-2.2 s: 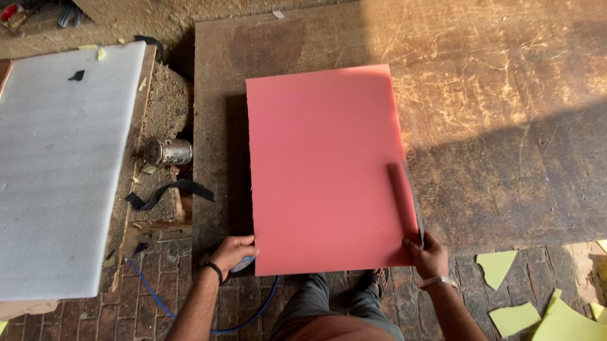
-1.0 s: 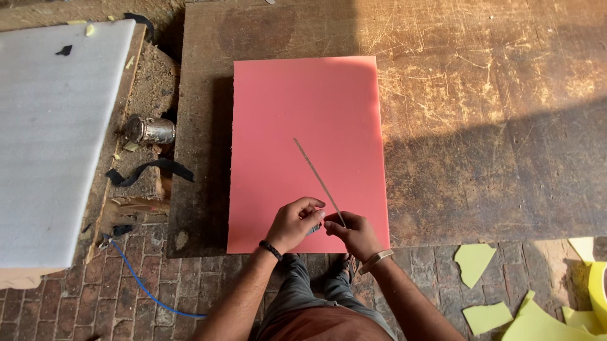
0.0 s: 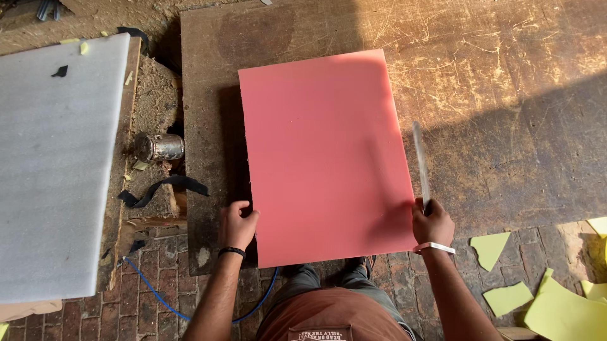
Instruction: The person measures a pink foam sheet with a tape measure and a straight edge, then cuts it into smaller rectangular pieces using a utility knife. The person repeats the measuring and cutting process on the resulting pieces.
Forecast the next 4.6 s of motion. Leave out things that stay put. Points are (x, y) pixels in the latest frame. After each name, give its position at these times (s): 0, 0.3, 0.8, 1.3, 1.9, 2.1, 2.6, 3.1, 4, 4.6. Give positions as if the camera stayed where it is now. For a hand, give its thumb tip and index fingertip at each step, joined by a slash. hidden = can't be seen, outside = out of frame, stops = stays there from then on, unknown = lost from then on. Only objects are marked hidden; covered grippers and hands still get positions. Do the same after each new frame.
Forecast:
tape measure: (293, 226) (317, 219) (296, 213) (279, 207) (281, 211) stops
long thin metal blade: (422, 172) (337, 177) (348, 186) (434, 189) (421, 167) (425, 193) (382, 252) (377, 260) stops
left hand: (259, 211)/(252, 206) (323, 202)/(318, 190) (352, 222)/(337, 189) (288, 205)/(287, 206) (290, 211)/(288, 212) stops
right hand: (415, 203)/(419, 213) (337, 213)/(335, 215) (346, 227)/(345, 227) (413, 193)/(416, 194) (418, 195)/(413, 201) (420, 220)/(419, 210) (377, 258)/(383, 241) (373, 264)/(378, 243) stops

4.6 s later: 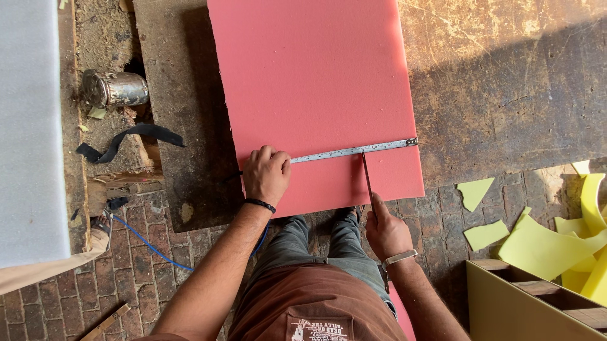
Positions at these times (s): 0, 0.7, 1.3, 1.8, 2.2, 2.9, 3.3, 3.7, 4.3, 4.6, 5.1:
tape measure: (276, 164) (278, 168) (271, 160) (277, 128) (263, 44) (257, 47) (257, 52) (259, 54) (257, 51) (258, 49) (256, 41)
long thin metal blade: (375, 213) (377, 220) (372, 218) (403, 192) (371, 159) (368, 115) (357, 111) (356, 110) (354, 111) (355, 114) (352, 107)
left hand: (287, 162)/(285, 162) (288, 164)/(286, 165) (283, 160)/(281, 162) (288, 125)/(289, 126) (271, 42)/(275, 46) (267, 45)/(268, 47) (269, 49)/(266, 49) (269, 50)/(267, 51) (268, 48)/(266, 50) (267, 45)/(266, 48) (266, 42)/(265, 43)
right hand: (371, 215)/(376, 195) (373, 217)/(375, 198) (373, 219)/(374, 202) (397, 209)/(401, 200) (366, 146)/(376, 133) (363, 103)/(371, 77) (353, 98)/(357, 73) stops

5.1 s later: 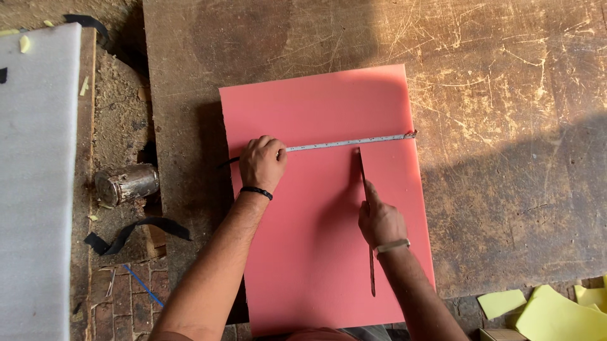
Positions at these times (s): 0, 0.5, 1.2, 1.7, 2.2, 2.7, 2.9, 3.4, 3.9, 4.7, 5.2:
tape measure: (272, 152) (273, 153) (272, 154) (270, 153) (270, 156) (300, 154) (322, 171) (361, 241) (374, 283) (398, 329) (405, 276)
long thin metal blade: (367, 220) (367, 220) (384, 253) (378, 254) (382, 258) (415, 297) outside outside outside outside outside
left hand: (283, 152)/(281, 154) (282, 151)/(281, 155) (283, 155)/(282, 155) (282, 155)/(280, 155) (284, 157)/(283, 158) (332, 172)/(331, 167) (365, 211)/(365, 206) (405, 324)/(411, 318) outside outside outside
right hand: (368, 207)/(371, 183) (367, 207)/(369, 184) (377, 239)/(385, 215) (369, 244)/(373, 218) (373, 242)/(377, 218) (401, 305)/(420, 286) outside outside outside outside outside

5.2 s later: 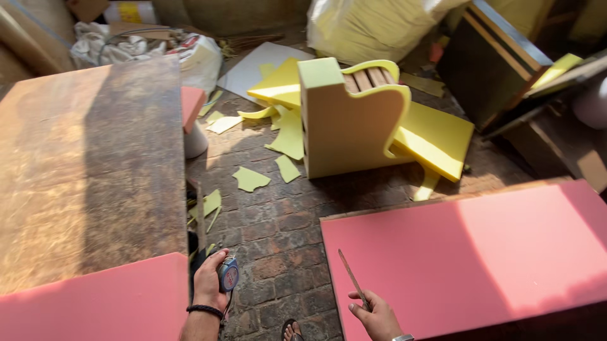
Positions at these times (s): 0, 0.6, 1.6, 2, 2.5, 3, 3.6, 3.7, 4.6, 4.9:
tape measure: (228, 274) outside (227, 225) stops
long thin metal blade: (357, 284) (245, 259) outside (195, 313) (356, 231) (435, 310) outside outside outside outside
left hand: (219, 252)/(225, 249) (140, 339)/(137, 340) outside outside (249, 278)/(247, 276) (339, 257)/(344, 247) (404, 243)/(409, 242) (411, 243)/(416, 243) (413, 285)/(441, 297) (442, 305)/(446, 304)
right hand: (350, 303)/(351, 296) (253, 277)/(251, 271) outside (208, 326)/(202, 321) (351, 244)/(351, 240) (420, 313)/(427, 309) (424, 338)/(423, 337) (428, 337)/(423, 337) outside outside

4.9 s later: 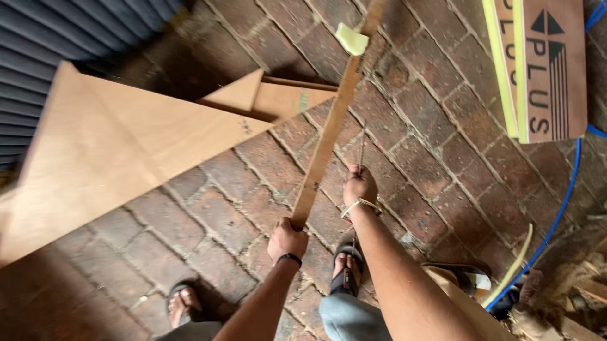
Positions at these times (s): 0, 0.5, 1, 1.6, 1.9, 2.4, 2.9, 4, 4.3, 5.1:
long thin metal blade: (360, 166) (338, 124) (202, 167) outside outside outside outside outside outside outside
long wooden straight edge: (340, 106) (347, 61) (102, 189) outside outside outside outside outside outside outside
small yellow foam scrap: (352, 39) outside (36, 139) outside outside outside stops
left hand: (297, 236)/(292, 228) (347, 270)/(336, 260) (320, 234)/(294, 229) outside outside outside outside outside outside outside
right hand: (354, 167)/(347, 170) (315, 144)/(323, 137) (212, 194)/(211, 176) outside outside outside outside outside outside outside

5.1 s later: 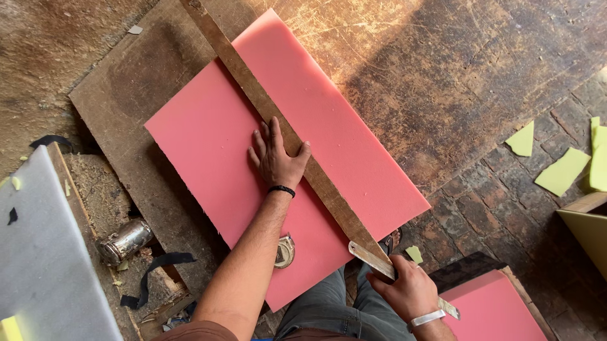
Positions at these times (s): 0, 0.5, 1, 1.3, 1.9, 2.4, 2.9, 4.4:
long thin metal blade: (389, 272) (385, 271) (387, 270) (386, 271) (393, 255) (348, 178) (279, 99) (373, 251)
long wooden straight edge: (283, 131) (286, 138) (286, 135) (284, 132) (284, 136) (289, 145) (278, 135) (310, 174)
left hand: (307, 144)/(271, 116) (306, 144)/(271, 117) (306, 144)/(270, 118) (306, 145)/(270, 117) (307, 146)/(270, 120) (307, 179)/(268, 120) (306, 183)/(267, 121) (299, 169)/(259, 107)
right hand: (369, 278)/(386, 265) (367, 279)/(387, 274) (368, 279)/(387, 274) (368, 277)/(386, 268) (386, 265)/(395, 245) (375, 217)/(370, 218) (306, 146)/(312, 131) (389, 273)/(381, 250)

